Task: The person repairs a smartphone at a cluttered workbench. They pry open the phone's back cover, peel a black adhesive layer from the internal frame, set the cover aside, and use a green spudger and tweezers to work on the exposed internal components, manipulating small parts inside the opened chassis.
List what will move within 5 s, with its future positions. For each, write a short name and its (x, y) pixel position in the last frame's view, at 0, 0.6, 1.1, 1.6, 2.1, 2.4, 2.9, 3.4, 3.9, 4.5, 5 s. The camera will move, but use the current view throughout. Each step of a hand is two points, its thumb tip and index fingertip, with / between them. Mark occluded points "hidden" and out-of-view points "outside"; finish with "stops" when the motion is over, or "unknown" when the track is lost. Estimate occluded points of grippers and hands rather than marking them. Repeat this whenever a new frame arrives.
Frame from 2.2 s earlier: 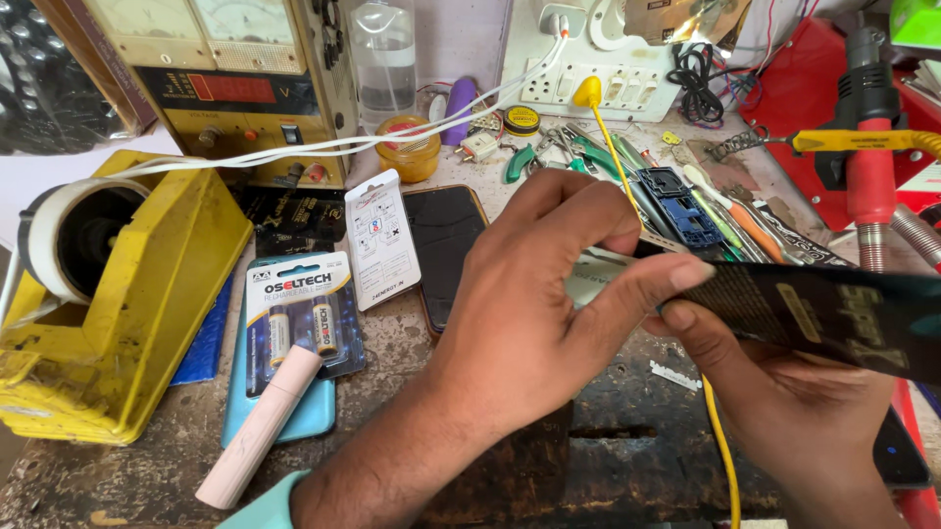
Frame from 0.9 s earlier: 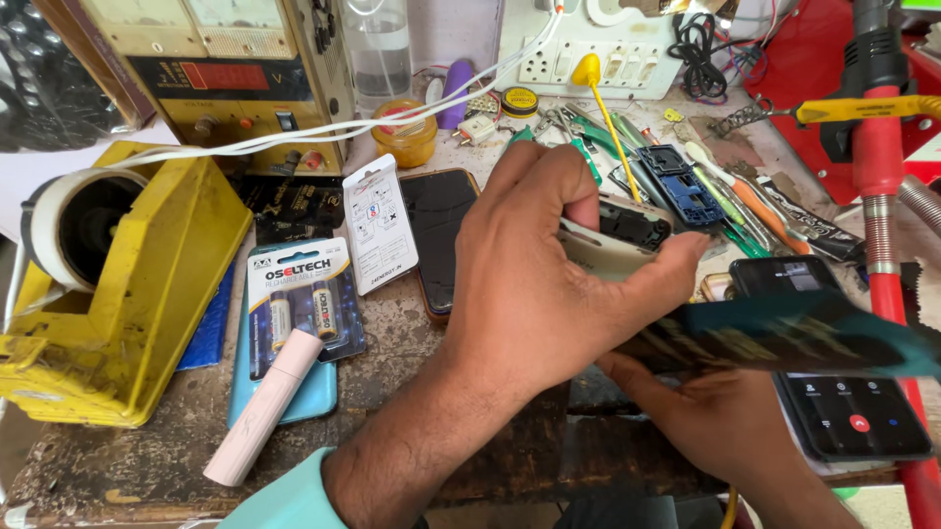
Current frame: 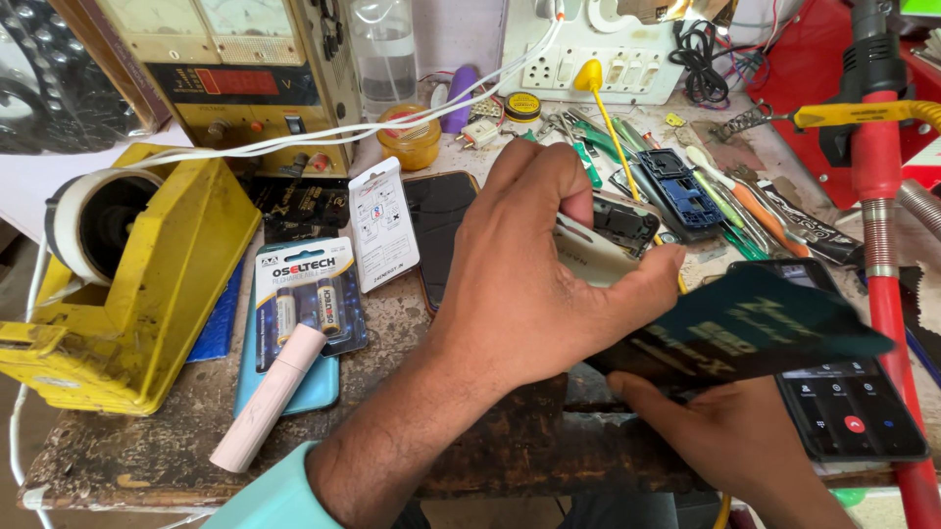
opened smartphone chassis: (615, 232) (600, 246) (566, 278) (547, 286) (581, 264) (589, 258) (628, 263) (662, 270) (672, 271) (663, 298) (505, 307)
grey-blue phone back cover: (591, 256) (563, 269) (528, 292) (508, 314) (517, 290) (534, 305) (476, 335) (479, 165) (478, 212) (505, 245) (505, 245)
black ESD Super X card: (735, 331) (780, 281) (698, 264) stops
left hand: (662, 264)/(570, 224) (635, 287)/(562, 230) (601, 321)/(559, 236) (568, 359)/(494, 173) (553, 321)/(455, 124) (577, 357)/(450, 149) (537, 372)/(335, 157) (568, 191)/(470, 156) (505, 312)/(514, 292) (599, 374)/(556, 326) (442, 355)/(434, 324)
right hand: (619, 382)/(631, 341) (677, 366)/(688, 326) (597, 350)/(598, 317) (573, 370)/(575, 337) (596, 327)/(588, 305) (617, 331)/(612, 305) (654, 312)/(643, 295) (699, 321)/(681, 302) (705, 331)/(693, 311) (682, 367)/(671, 337) (671, 399)/(677, 365)

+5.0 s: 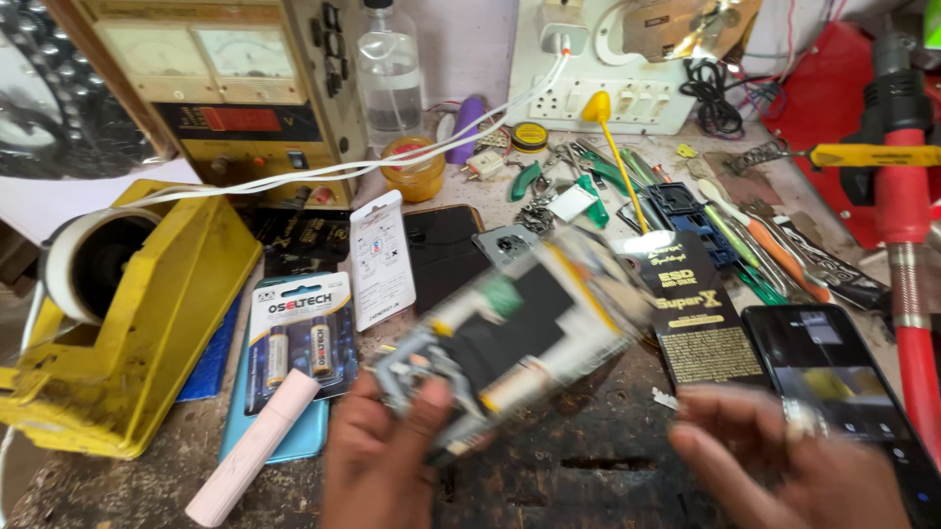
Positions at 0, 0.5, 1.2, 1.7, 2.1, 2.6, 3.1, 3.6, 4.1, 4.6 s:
opened smartphone chassis: (507, 341) (459, 333) (441, 340) (454, 339) (446, 340) (486, 342) (535, 386) (578, 398) (564, 390) (568, 337)
grey-blue phone back cover: (509, 247) (599, 328) (595, 290) (579, 276) (616, 236) (596, 208) stops
left hand: (441, 391)/(435, 357) (386, 385)/(382, 340) (375, 387)/(375, 345) (414, 399)/(383, 343) (408, 383)/(383, 334) (433, 366)/(423, 326) (455, 375)/(479, 344) (498, 397)/(500, 342) (490, 409)/(495, 335) (523, 340)/(532, 291)
right hand: (683, 442)/(690, 404) (556, 368)/(609, 281) (615, 261)/(627, 255) (595, 299)/(587, 237) (633, 206)/(629, 185) (517, 212)/(525, 145) (626, 407)/(636, 304) (627, 461)/(656, 357) (583, 458)/(675, 374) (570, 459)/(689, 353)

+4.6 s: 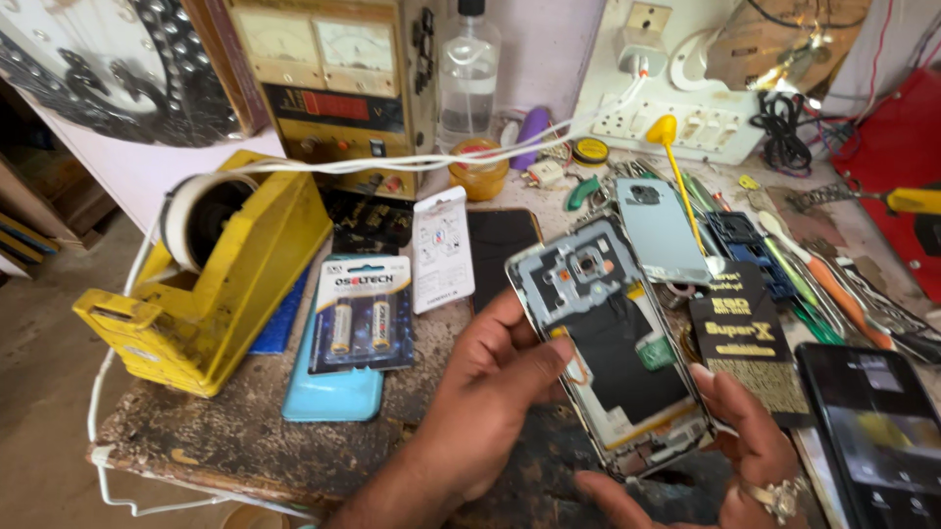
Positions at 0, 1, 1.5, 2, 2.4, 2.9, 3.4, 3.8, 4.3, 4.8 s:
opened smartphone chassis: (610, 350) (579, 349) (602, 320) (578, 338) (588, 349) (599, 386) (616, 472) (593, 389) (610, 387) (610, 387)
black smartphone with lit call screen: (875, 441) (875, 441) (875, 441) (875, 441) (875, 441) (875, 441) (875, 441) (875, 441) (885, 473) (871, 444)
left hand: (567, 345)/(580, 299) (592, 327)/(554, 251) (617, 325)/(569, 205) (584, 292)/(565, 246) (558, 319)/(559, 252) (584, 373)/(571, 310) (500, 428)/(504, 365) (501, 342)/(530, 320) (543, 467)/(600, 313) (590, 457)/(595, 324)
right hand: (595, 473)/(732, 383) (601, 493)/(703, 404) (669, 460)/(726, 388) (654, 464)/(694, 378) (655, 475)/(677, 393) (614, 504)/(678, 399) (700, 526)/(681, 468) (629, 480)/(647, 393) outside (830, 517)/outside

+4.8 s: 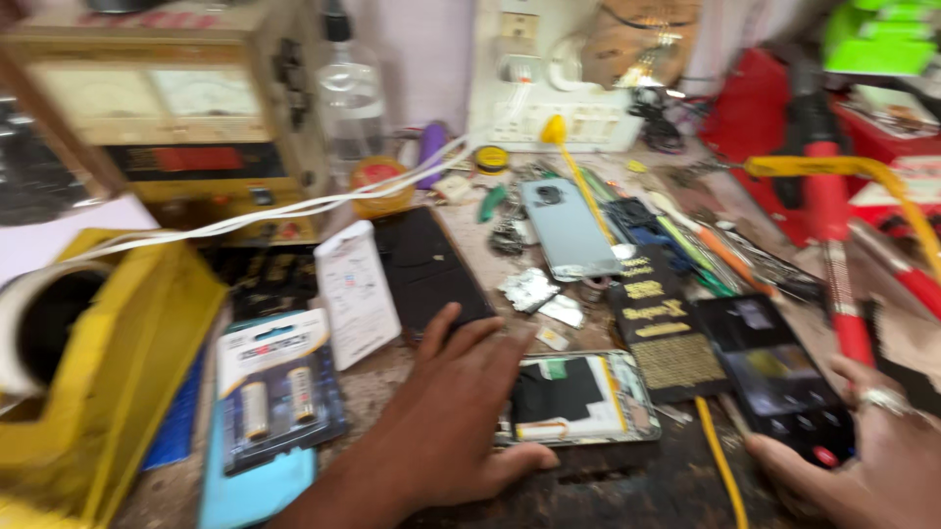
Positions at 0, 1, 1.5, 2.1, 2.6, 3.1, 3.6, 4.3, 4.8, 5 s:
black smartphone with lit call screen: (779, 379) (798, 351) (834, 369) stops
green precision screwdriver: hidden hidden hidden (664, 316) (655, 337) (648, 346) (664, 341) (666, 339) (657, 342) (653, 343)
left hand: (551, 463)/(530, 329) (529, 468)/(502, 326) (536, 485)/(508, 326) (579, 514)/(564, 377) (587, 519)/(569, 392) (591, 518)/(572, 397) (590, 528)/(563, 410) outside/(571, 400) outside/(572, 389) outside/(569, 390)
right hand: (761, 448)/(845, 363) (765, 379)/(849, 303) (679, 236)/(671, 223) (659, 328)/(711, 255) (649, 362)/(700, 288) (629, 382)/(678, 299) (639, 379)/(687, 300) (656, 363)/(708, 292) (648, 379)/(688, 302) (648, 383)/(687, 310)

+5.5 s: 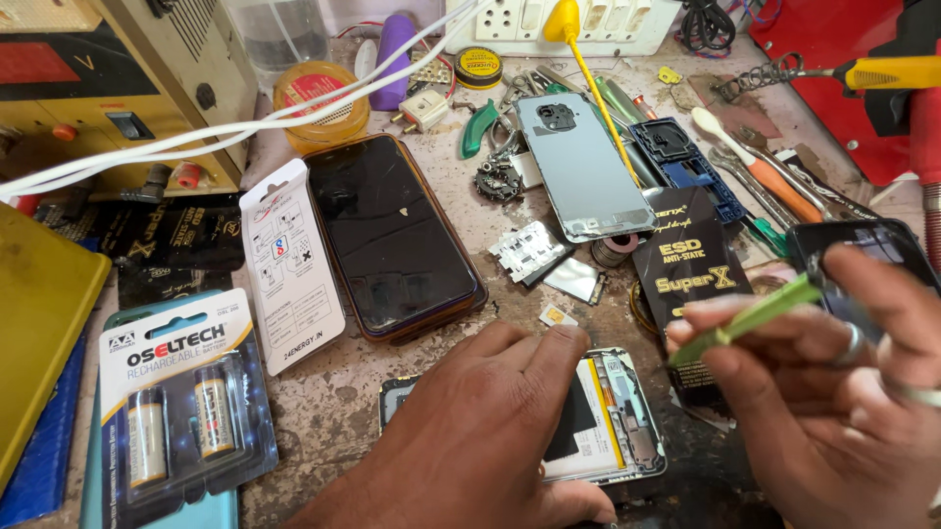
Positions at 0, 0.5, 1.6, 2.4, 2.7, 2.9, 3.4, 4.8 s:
green precision screwdriver: (743, 323) (716, 343) (684, 322) (727, 340) (716, 343) (721, 356) (693, 341) (728, 366)
left hand: (595, 527)/(574, 336) outside/(573, 336) (593, 502)/(573, 332) (595, 502)/(570, 325) (590, 503)/(569, 327) (591, 502)/(569, 334) (591, 498)/(567, 326) (595, 484)/(561, 311)
right hand: (714, 352)/(814, 254) (671, 388)/(787, 288) (665, 354)/(740, 259) (712, 370)/(800, 269) (692, 381)/(785, 285) (667, 394)/(782, 317) (679, 389)/(752, 293) (713, 410)/(797, 311)

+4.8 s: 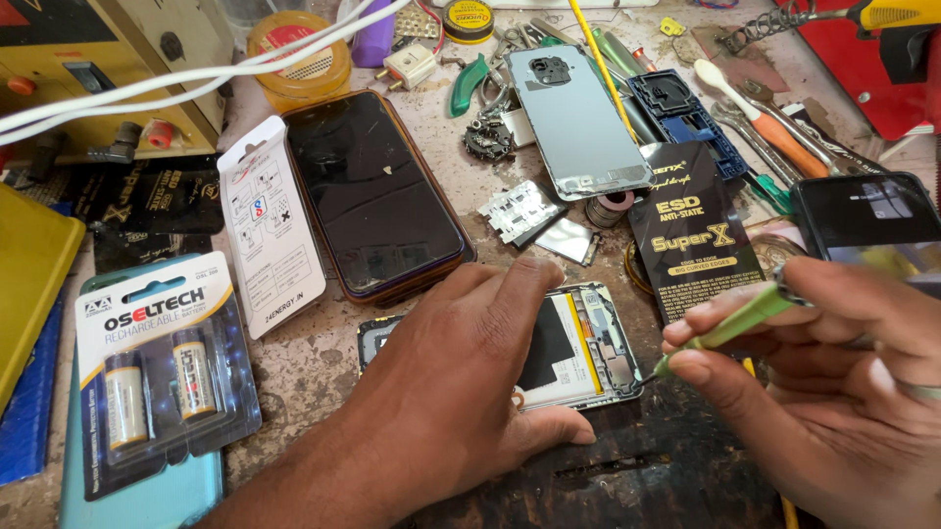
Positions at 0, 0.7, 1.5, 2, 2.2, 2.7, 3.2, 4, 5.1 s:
green precision screwdriver: (725, 329) (709, 347) (717, 345) (736, 320) (713, 334) (700, 371) (707, 344) (696, 339) (700, 287)
left hand: (588, 447)/(554, 275) (585, 449)/(557, 292) (588, 451)/(559, 288) (587, 451)/(557, 291) (587, 451)/(559, 288) (582, 449)/(553, 292) (584, 442)/(588, 346) (595, 426)/(619, 373) (602, 436)/(576, 288)
right hand: (709, 373)/(799, 270) (691, 366)/(758, 276) (691, 372)/(743, 271) (716, 356)/(815, 252) (697, 378)/(769, 271) (683, 402)/(727, 321) (673, 377)/(728, 283) (683, 400)/(737, 300) (688, 328)/(774, 234)

